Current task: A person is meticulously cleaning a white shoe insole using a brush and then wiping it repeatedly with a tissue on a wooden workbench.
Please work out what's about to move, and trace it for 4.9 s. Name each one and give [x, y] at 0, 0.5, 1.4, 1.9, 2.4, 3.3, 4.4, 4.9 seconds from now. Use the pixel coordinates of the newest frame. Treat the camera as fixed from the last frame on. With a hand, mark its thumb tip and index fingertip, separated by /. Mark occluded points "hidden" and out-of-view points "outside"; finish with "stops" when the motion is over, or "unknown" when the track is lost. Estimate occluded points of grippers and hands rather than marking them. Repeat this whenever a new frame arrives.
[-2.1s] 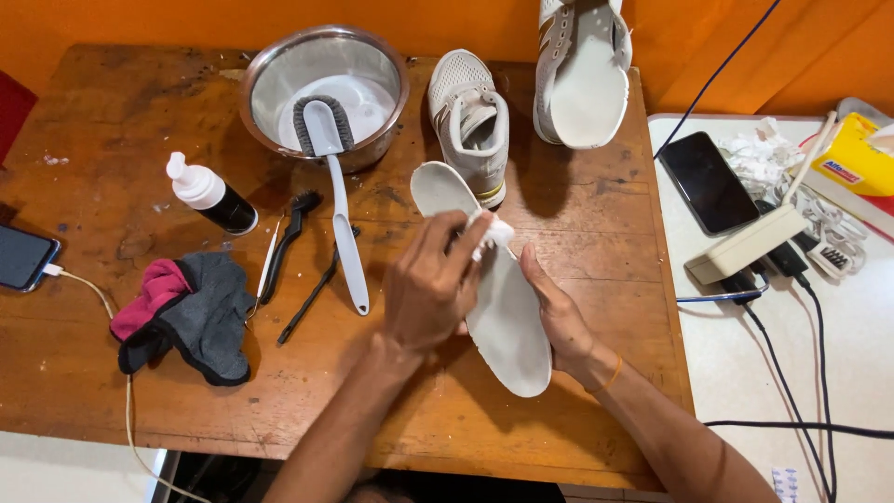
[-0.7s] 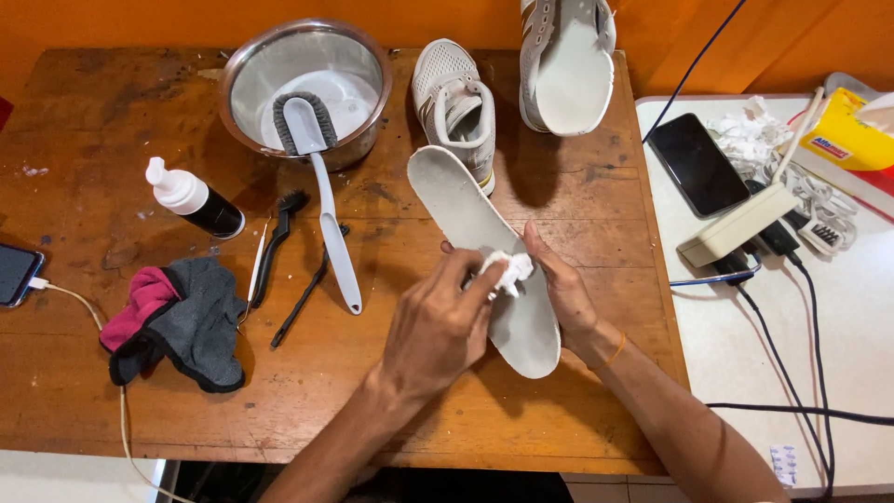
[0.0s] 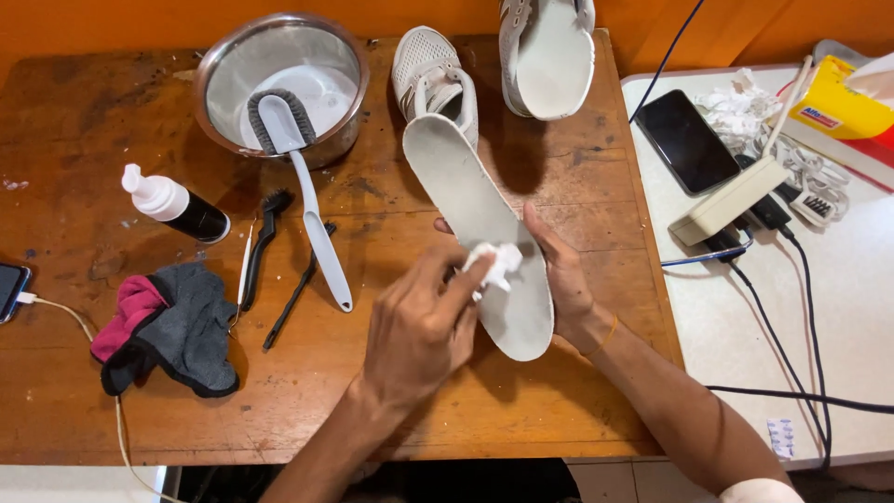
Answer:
white shoe insole: [481, 233] [485, 227] [527, 203] [518, 204] [526, 198] [534, 201] [509, 233] [515, 219]
crumpled white tissue: [497, 264] [513, 261] [542, 370] [507, 258] [513, 310] [555, 373] [549, 259] [561, 333]
left hand: [472, 297]/[492, 269] [490, 300]/[511, 265] [532, 388]/[542, 356] [488, 277]/[509, 249] [497, 330]/[514, 303] [524, 389]/[554, 363] [529, 276]/[549, 252] [527, 348]/[556, 322]
right hand: [516, 206]/[463, 230] [529, 195]/[460, 215] [569, 179]/[486, 179] [556, 184]/[481, 184] [567, 184]/[496, 183] [575, 179]/[494, 180] [529, 204]/[481, 206] [544, 195]/[476, 198]

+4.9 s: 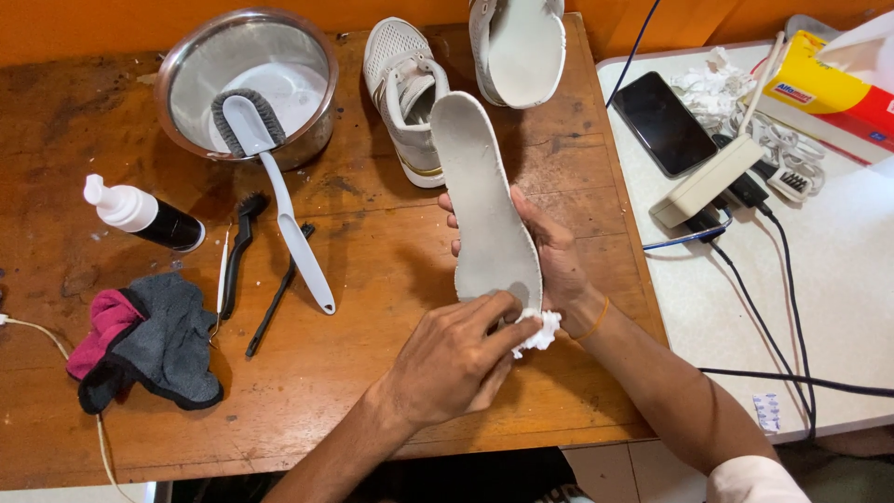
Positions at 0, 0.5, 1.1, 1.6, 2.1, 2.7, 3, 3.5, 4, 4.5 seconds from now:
white shoe insole: [487, 217] [484, 244] [508, 221] [483, 265] [469, 275] [486, 246] [484, 248] [498, 237] [503, 230] [496, 238]
crumpled white tissue: [539, 330] [468, 217] [509, 369] [479, 229] [349, 161] [408, 221] [434, 236] [442, 240] [435, 233] [430, 230]
left hand: [507, 347]/[533, 320] [455, 249]/[461, 214] [486, 381]/[508, 352] [464, 247]/[472, 229] [347, 176]/[347, 160] [420, 233]/[418, 194] [443, 239]/[437, 214] [436, 240]/[415, 228] [408, 223]/[399, 219] [384, 227]/[392, 222]
right hand: [514, 192]/[448, 197] [506, 190]/[462, 208] [531, 173]/[465, 185] [493, 212]/[458, 225] [464, 219]/[429, 231] [460, 240]/[455, 212] [450, 259]/[462, 229] [458, 248]/[465, 214] [454, 248]/[465, 209] [455, 250]/[468, 218]

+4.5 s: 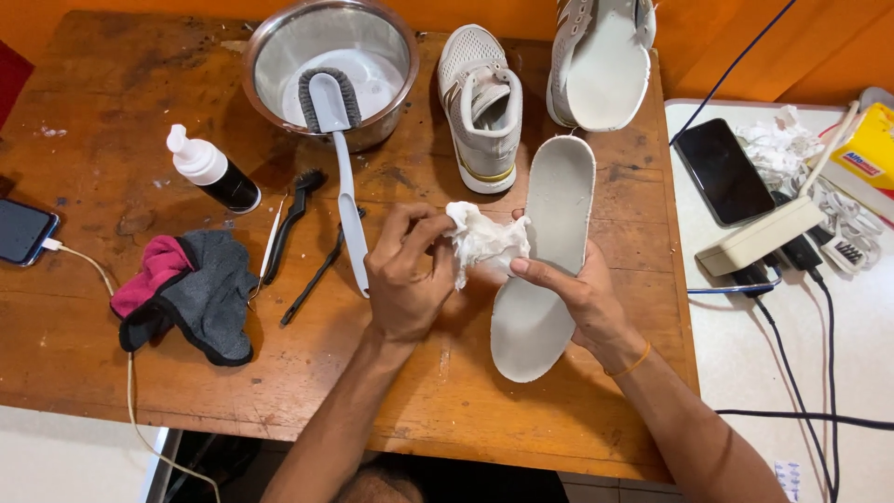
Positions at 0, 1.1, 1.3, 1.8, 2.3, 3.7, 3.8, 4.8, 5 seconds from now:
white shoe insole: [549, 258] [519, 299] [510, 300] [516, 310] [507, 303] [523, 303] [517, 306] [545, 286] [544, 287]
crumpled white tissue: [485, 239] [530, 259] [500, 215] [504, 245] [462, 191] [493, 237] [448, 192] [510, 214] [515, 212]
left hand: [440, 228]/[451, 225] [508, 270]/[527, 261] [480, 231]/[490, 220] [480, 257]/[490, 242] [441, 211]/[450, 199] [468, 251]/[480, 234] [436, 215]/[440, 200] [477, 220]/[485, 209] [483, 220]/[503, 209]
right hand: [506, 263]/[522, 234] [574, 232]/[500, 249] [560, 240]/[488, 256] [552, 240]/[483, 247] [536, 245]/[471, 249] [538, 246]/[505, 246] [522, 250]/[480, 255] [558, 217]/[504, 234] [552, 219]/[510, 227]

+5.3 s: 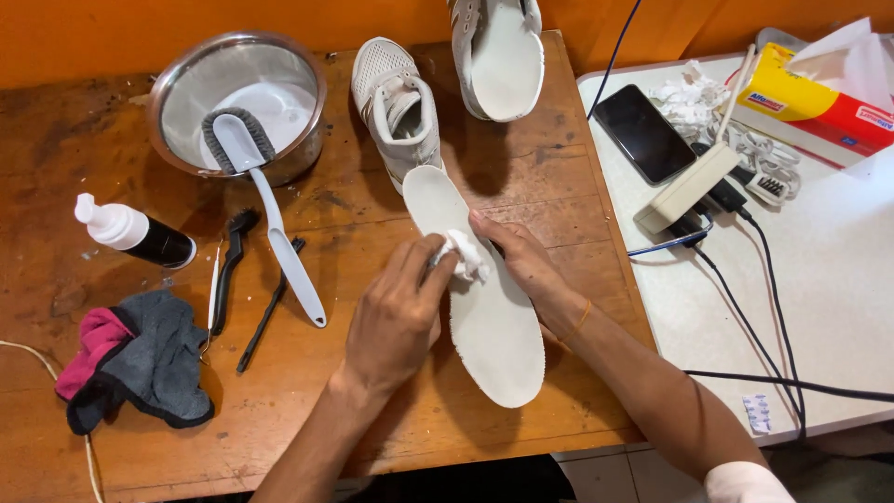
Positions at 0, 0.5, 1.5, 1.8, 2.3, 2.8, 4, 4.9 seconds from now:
white shoe insole: [481, 292] [486, 274] [493, 295] [497, 294] [474, 295] [462, 297] [489, 294] [483, 300]
crumpled white tissue: [465, 256] [423, 291] [423, 229] [364, 181] [395, 182] [394, 200] [420, 203] [426, 255]
left hand: [431, 281]/[455, 261] [415, 311]/[419, 287] [402, 249]/[411, 221] [349, 199]/[351, 167] [389, 199]/[385, 170] [371, 206]/[378, 177] [398, 222]/[413, 194] [401, 270]/[426, 259]
right hand: [466, 219]/[465, 256] [481, 206]/[470, 215] [455, 246]/[441, 234] [455, 240]/[434, 233] [455, 240]/[414, 248] [451, 273]/[414, 242] [469, 251]/[444, 217] [462, 258]/[442, 219]

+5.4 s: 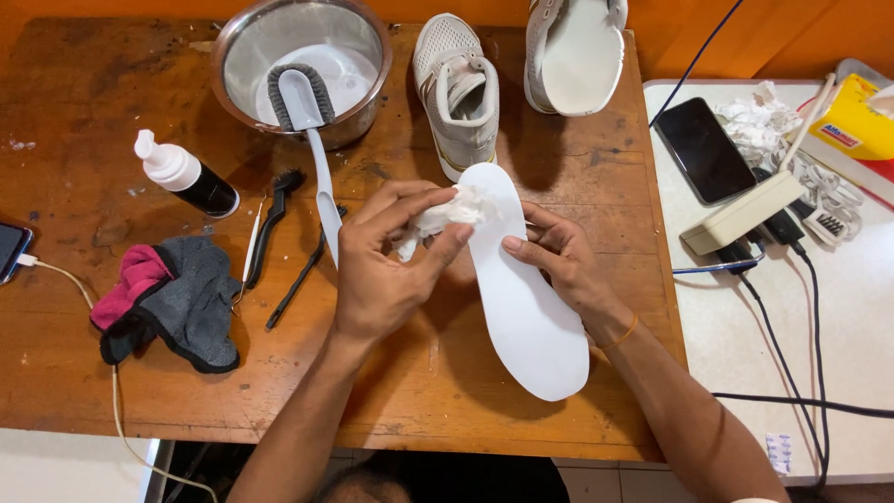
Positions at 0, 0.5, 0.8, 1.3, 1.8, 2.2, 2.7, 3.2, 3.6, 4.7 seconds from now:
white shoe insole: [518, 284] [522, 291] [522, 279] [512, 293] [510, 284] [505, 288] [516, 278] [504, 297] stops
crumpled white tissue: [447, 215] [493, 249] [442, 227] [466, 264] [454, 258] [442, 261] [417, 263] [425, 263] [417, 256] [427, 261]
left hand: [460, 223]/[457, 194] [484, 258]/[483, 248] [447, 236]/[452, 213] [479, 241]/[477, 244] [470, 247]/[468, 232] [466, 243]/[459, 248] [439, 251]/[444, 248] [456, 253]/[454, 252] [444, 248]/[447, 243] [459, 253]/[456, 246]
right hand: [509, 246]/[495, 204] [511, 246]/[500, 209] [512, 241]/[500, 203] [504, 247]/[491, 212] [504, 250]/[493, 214] [498, 257]/[487, 219] [510, 247]/[500, 213] [494, 268]/[481, 233] [496, 258]/[485, 223] [491, 259]/[482, 227]

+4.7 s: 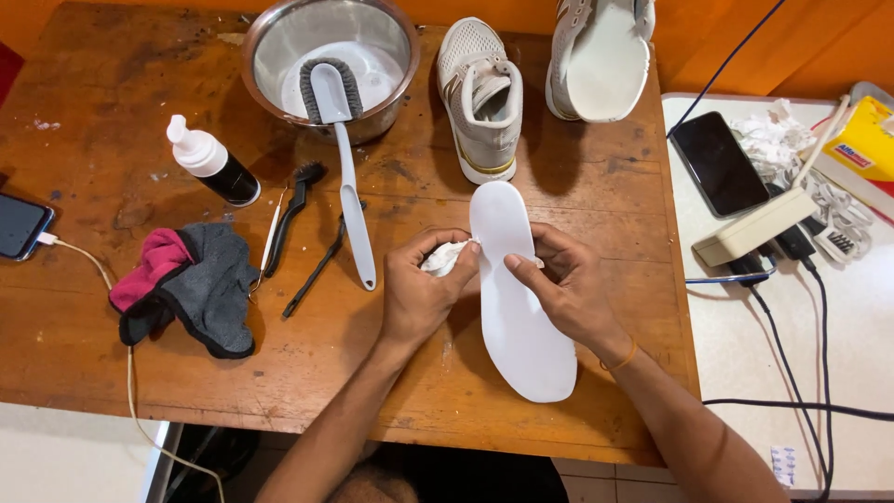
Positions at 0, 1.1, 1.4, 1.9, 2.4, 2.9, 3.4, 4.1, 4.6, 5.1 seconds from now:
white shoe insole: [515, 293] [512, 305] [512, 315] [526, 299] [527, 292] [529, 294] [535, 292] [539, 299] [538, 301] [531, 306]
crumpled white tissue: [444, 258] [440, 259] [438, 263] [430, 256] [433, 267] [456, 282] [439, 263] [448, 236] [473, 205] [511, 196]
left hand: [476, 252]/[472, 246] [472, 256]/[467, 250] [469, 258]/[467, 254] [455, 249]/[457, 244] [454, 246]/[471, 220] [472, 259]/[489, 229] [449, 237]/[468, 219] [453, 241]/[431, 176] [470, 215]/[460, 160] [509, 211]/[520, 188]
right hand: [506, 260]/[499, 228] [503, 271]/[493, 237] [499, 276]/[487, 249] [518, 258]/[508, 228] [526, 251]/[514, 219] [526, 248]/[518, 217] [535, 240]/[524, 213] [532, 234]/[495, 217] [556, 212]/[499, 222] [537, 229]/[504, 211]

